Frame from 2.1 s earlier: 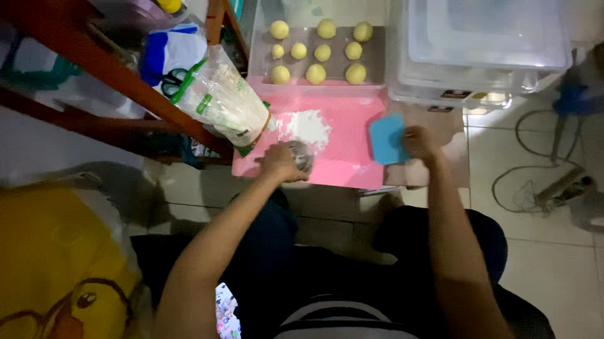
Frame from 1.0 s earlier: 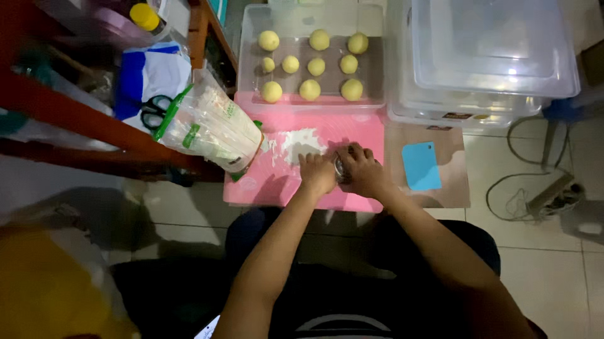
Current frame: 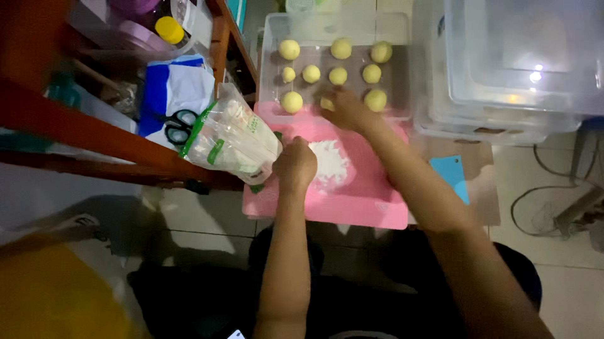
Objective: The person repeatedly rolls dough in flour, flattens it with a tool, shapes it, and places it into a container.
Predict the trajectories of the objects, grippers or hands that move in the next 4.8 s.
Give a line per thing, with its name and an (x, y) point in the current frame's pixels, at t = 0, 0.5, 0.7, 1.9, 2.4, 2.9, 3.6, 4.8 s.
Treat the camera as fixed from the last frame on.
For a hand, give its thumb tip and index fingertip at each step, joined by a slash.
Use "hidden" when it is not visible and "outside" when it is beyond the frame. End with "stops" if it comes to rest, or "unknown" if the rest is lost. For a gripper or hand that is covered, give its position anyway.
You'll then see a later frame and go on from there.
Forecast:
round glass jar: (398, 176) (411, 173) stops
pale yellow dough piece: (292, 102) (287, 102) (292, 88) hidden (305, 176) (314, 168) (325, 156) (327, 150)
left hand: (303, 153)/(305, 151) (294, 127)/(298, 127) (291, 126)/(296, 125) (300, 130)/(303, 130) (303, 128)/(304, 128) (305, 128)/(306, 128) stops
right hand: (320, 112)/(317, 96) (289, 113)/(279, 100) (291, 102)/(288, 86) (328, 160)/(319, 152) (304, 179)/(306, 166) (310, 169)/(308, 154) (329, 162)/(325, 145) (320, 154)/(324, 143)

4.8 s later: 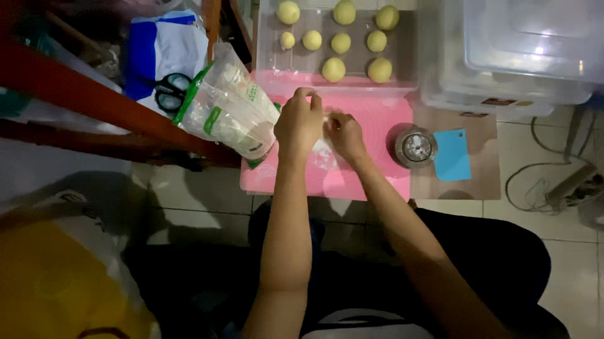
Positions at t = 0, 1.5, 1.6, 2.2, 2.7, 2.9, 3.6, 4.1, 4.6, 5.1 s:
round glass jar: (415, 147) (415, 147) (415, 147) (413, 151) (380, 153) (378, 156) (375, 158) (387, 139) (379, 153) (380, 144)
pale yellow dough piece: (327, 125) (334, 142) (353, 147) (372, 164) stops
left hand: (313, 97)/(314, 98) (316, 99)/(316, 98) (316, 99)/(316, 98) (322, 103)/(320, 103) (330, 103)/(329, 102) (327, 103)/(325, 102) stops
right hand: (320, 129)/(324, 118) (331, 152)/(328, 129) (351, 159)/(348, 142) (395, 174)/(404, 133) (373, 175)/(380, 131) (371, 179)/(372, 138) (366, 181)/(368, 141) (381, 164)/(385, 123) (371, 179)/(379, 140) (369, 169)/(375, 126)

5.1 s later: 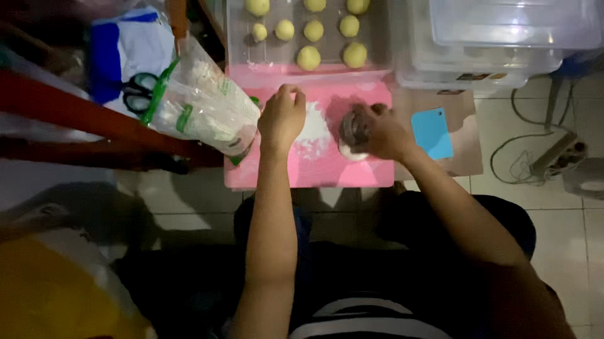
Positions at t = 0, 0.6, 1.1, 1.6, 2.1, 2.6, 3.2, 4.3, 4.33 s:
round glass jar: (359, 129) (360, 143) (358, 143) (355, 136) (355, 130) (359, 144) (357, 139) stops
right hand: (351, 154)/(353, 111) (359, 168)/(358, 128) (353, 165)/(350, 124) (351, 159)/(344, 119) (350, 151)/(348, 108) (353, 169)/(351, 130) (350, 164)/(356, 128) (349, 166)/(345, 130) (349, 166)/(344, 130)

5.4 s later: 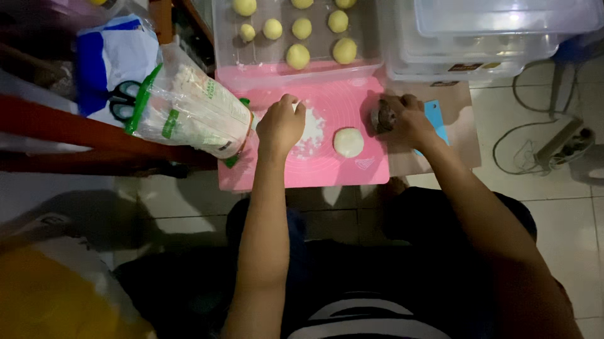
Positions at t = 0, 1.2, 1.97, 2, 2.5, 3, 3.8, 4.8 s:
pale yellow dough piece: (348, 142) (348, 142) (348, 142) (348, 142) (348, 142) (342, 145) (347, 112) (349, 118)
left hand: (301, 105)/(296, 104) (304, 111)/(298, 109) (306, 111)/(298, 109) (306, 110)/(298, 109) (307, 111)/(299, 109) (307, 111)/(299, 109) (347, 106)/(338, 103) (349, 109)/(343, 104)
right hand: (375, 143)/(381, 97) (363, 130)/(367, 122) (358, 132)/(361, 126) (358, 131)/(359, 126) (360, 142)/(364, 135) (340, 148)/(355, 138) (344, 113)/(353, 96) (339, 115)/(340, 119)

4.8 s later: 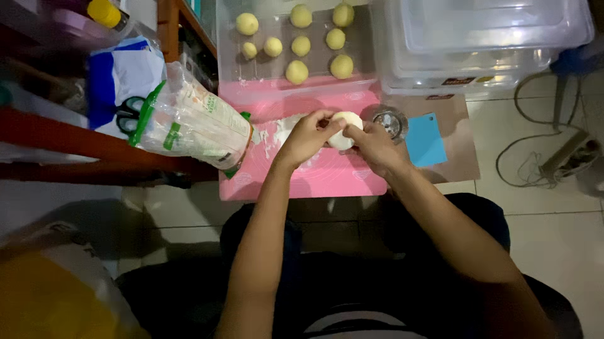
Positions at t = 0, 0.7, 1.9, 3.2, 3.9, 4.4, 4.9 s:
pale yellow dough piece: (344, 130) (344, 109) (329, 109) (334, 119) (336, 122) (333, 122) (342, 123)
left hand: (344, 121)/(339, 116) (347, 126)/(339, 106) (342, 110)/(333, 112) (313, 95)/(329, 100) (314, 99)/(335, 99) (314, 98)/(331, 94) (321, 99)/(337, 124)
right hand: (335, 127)/(337, 130) (352, 105)/(347, 118) (352, 102)/(341, 112) (341, 93)/(328, 124) (352, 95)/(344, 118) (357, 98)/(325, 127) (344, 118)/(337, 126)

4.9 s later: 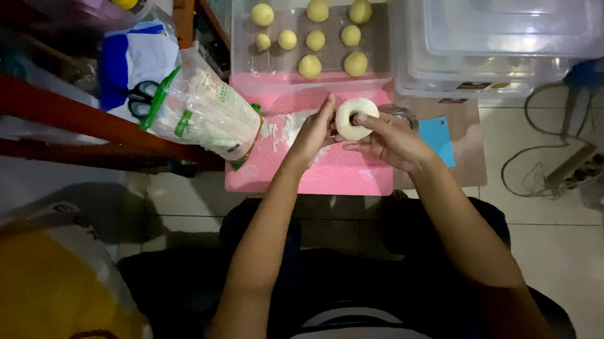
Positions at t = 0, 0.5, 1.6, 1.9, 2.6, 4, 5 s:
pale yellow dough piece: (357, 119) (360, 110) (246, 71) (251, 72) stops
pale yellow dough piece: (310, 67) (310, 67) (310, 67) (310, 67) (302, 69) (292, 143) (305, 135)
left hand: (335, 94)/(348, 120) (340, 98)/(342, 109) (356, 151)/(349, 156) (356, 153)/(350, 156) (237, 71)/(249, 67) (255, 67)/(257, 61) (269, 69)/(272, 64)
right hand: (357, 114)/(348, 122) (359, 108)/(362, 110) (258, 84)/(264, 76) (289, 61)/(291, 59) (301, 80)/(296, 67) (293, 149)/(291, 134) (306, 146)/(300, 140)

